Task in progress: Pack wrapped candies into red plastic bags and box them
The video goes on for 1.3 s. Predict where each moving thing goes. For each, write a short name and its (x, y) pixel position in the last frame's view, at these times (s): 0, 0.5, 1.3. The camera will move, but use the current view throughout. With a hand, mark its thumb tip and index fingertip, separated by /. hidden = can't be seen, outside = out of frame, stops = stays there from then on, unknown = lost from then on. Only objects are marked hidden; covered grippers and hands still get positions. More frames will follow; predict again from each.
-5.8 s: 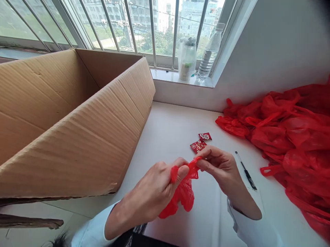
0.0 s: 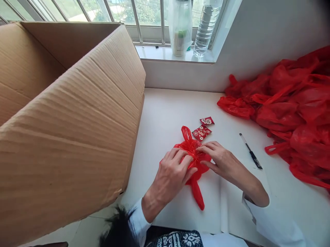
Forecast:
red plastic bag: (193, 161) (181, 165) (185, 167)
left hand: (196, 169)/(192, 163) (161, 166)/(162, 169) (178, 175)/(165, 153)
right hand: (202, 159)/(196, 153) (215, 157)/(216, 161) (214, 163)/(211, 154)

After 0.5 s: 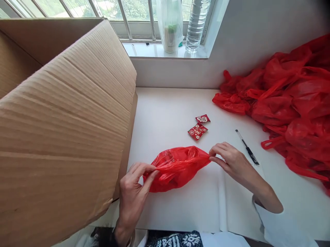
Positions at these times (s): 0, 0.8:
left hand: (156, 171)/(156, 175) (172, 182)/(157, 159)
right hand: (211, 157)/(212, 161) (210, 164)/(207, 156)

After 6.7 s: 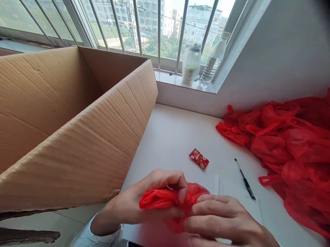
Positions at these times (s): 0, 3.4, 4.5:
red plastic bag: hidden (312, 222) (181, 176)
left hand: (190, 215)/(179, 208) (164, 185)/(168, 185) (156, 174)/(158, 176)
right hand: (201, 223)/(189, 228) (293, 224)/(295, 207) (217, 176)/(221, 182)

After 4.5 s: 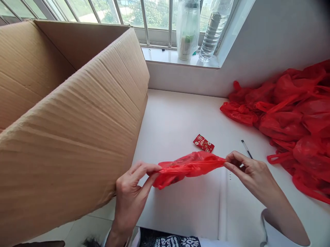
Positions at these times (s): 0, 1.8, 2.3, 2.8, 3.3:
red plastic bag: (186, 168) hidden (214, 198) (213, 212) (194, 203)

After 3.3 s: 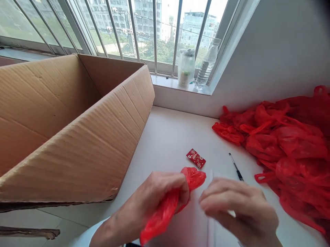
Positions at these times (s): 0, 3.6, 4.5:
red plastic bag: hidden (258, 168) (176, 171)
right hand: (204, 206)/(195, 207) (281, 174)/(255, 158) (199, 167)/(203, 174)

